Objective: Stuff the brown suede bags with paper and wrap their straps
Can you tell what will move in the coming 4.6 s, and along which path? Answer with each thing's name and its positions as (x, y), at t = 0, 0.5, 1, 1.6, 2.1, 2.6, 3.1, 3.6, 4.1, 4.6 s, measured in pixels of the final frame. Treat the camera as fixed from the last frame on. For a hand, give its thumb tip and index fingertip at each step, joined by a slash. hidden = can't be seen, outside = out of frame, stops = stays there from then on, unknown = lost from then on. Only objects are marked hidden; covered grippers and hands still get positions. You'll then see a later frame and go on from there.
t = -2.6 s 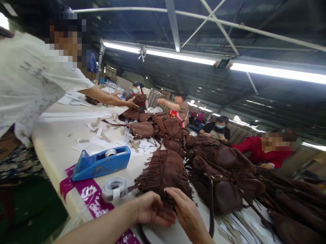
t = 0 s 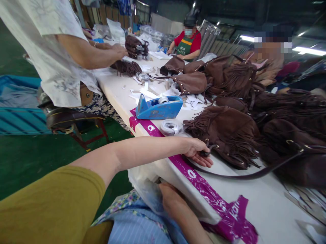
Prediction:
white wrapping paper sheet: hidden hidden hidden (202, 166) (206, 162) (208, 163) (207, 166) (207, 159) stops
left hand: (208, 152)/(214, 162) (211, 153)/(213, 161) (212, 152)/(214, 161) (215, 141)/(217, 147) (222, 146)/(216, 148) (221, 149)/(216, 149) (222, 143)/(217, 144) (226, 142)/(218, 144) (206, 148)/(207, 142) (205, 150)/(205, 144)

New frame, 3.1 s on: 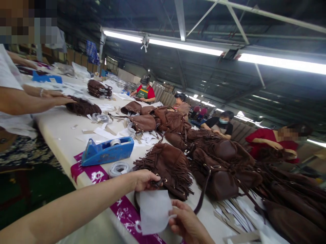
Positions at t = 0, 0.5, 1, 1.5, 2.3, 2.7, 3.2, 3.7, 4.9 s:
white wrapping paper sheet: (155, 211) (154, 202) (155, 207) (156, 204) (156, 208) (154, 209) (152, 204) (154, 205) (159, 199)
left hand: (165, 180)/(162, 183) (165, 180)/(163, 183) (155, 189)/(156, 182) (154, 191)/(154, 185) (155, 196)/(155, 188) (156, 197)/(157, 189) (156, 188)/(156, 186) (164, 195)/(158, 193) (162, 184)/(160, 190)
right hand: (168, 211)/(169, 206) (161, 205)/(161, 199) (163, 196)/(161, 196) (163, 193)/(160, 195) (158, 193)/(156, 194) (159, 191)/(156, 197) (155, 194)/(160, 196) (157, 191)/(159, 191) (165, 186)/(166, 200)

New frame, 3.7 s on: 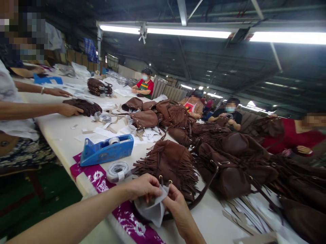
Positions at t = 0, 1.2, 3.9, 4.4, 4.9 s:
white wrapping paper sheet: (154, 206) (161, 199) (163, 204) (161, 201) (162, 200)
left hand: (165, 196)/(159, 193) (164, 183)/(162, 189) (173, 199)/(167, 193) (169, 204)/(168, 196) (168, 201)/(168, 193)
right hand: (158, 192)/(160, 192) (166, 186)/(168, 200) unknown

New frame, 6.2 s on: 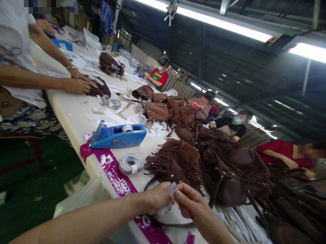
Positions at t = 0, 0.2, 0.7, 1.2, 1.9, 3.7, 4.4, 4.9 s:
brown fringed suede bag: (176, 163) (177, 162) (178, 164) (179, 166) stops
white wrapping paper sheet: (169, 195) (170, 197) (177, 204) (185, 208) (184, 213) (192, 220) (197, 222) (195, 221)
left hand: (182, 200)/(177, 197) (177, 205)/(178, 196) (177, 207)/(179, 197) (175, 192)/(176, 193) (184, 192)/(179, 196) (181, 190)/(177, 189) (183, 192)/(178, 191) (182, 193)/(179, 191)
right hand: (177, 192)/(178, 201) (177, 197)/(181, 208) (176, 196)/(180, 208) (188, 202)/(189, 215) (177, 194)/(179, 207) (194, 201)/(193, 208) (181, 205)/(177, 205) (176, 202)/(175, 197)

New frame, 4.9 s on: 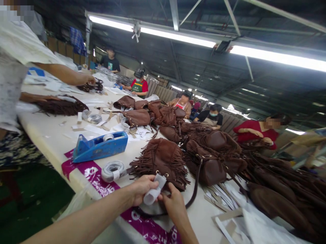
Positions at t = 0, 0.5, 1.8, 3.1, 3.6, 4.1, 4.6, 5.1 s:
white wrapping paper sheet: (155, 190) (157, 192) (158, 200) (157, 195) stops
left hand: (164, 182)/(163, 182) (167, 185)/(165, 185) (155, 193)/(157, 192) (151, 162)/(146, 164) (150, 182)/(149, 184) (148, 180)/(152, 173) (148, 177)/(145, 176) (147, 173)/(142, 172)
right hand: (162, 193)/(161, 189) (161, 187)/(160, 197) (162, 192)/(158, 195) unknown

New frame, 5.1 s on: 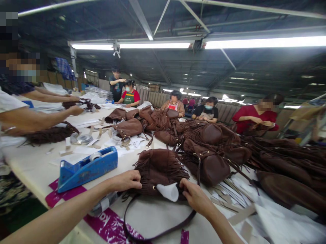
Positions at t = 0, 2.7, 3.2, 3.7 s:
brown fringed suede bag: (160, 173) (88, 126) stops
brown suede drawstring bag: (129, 128) (126, 129) (144, 143) (170, 163)
left hand: (140, 187)/(135, 188) (90, 157)/(89, 158) (90, 155)/(89, 158) (101, 146)/(97, 149)
right hand: (187, 195)/(181, 192) (124, 133)/(123, 138) unknown

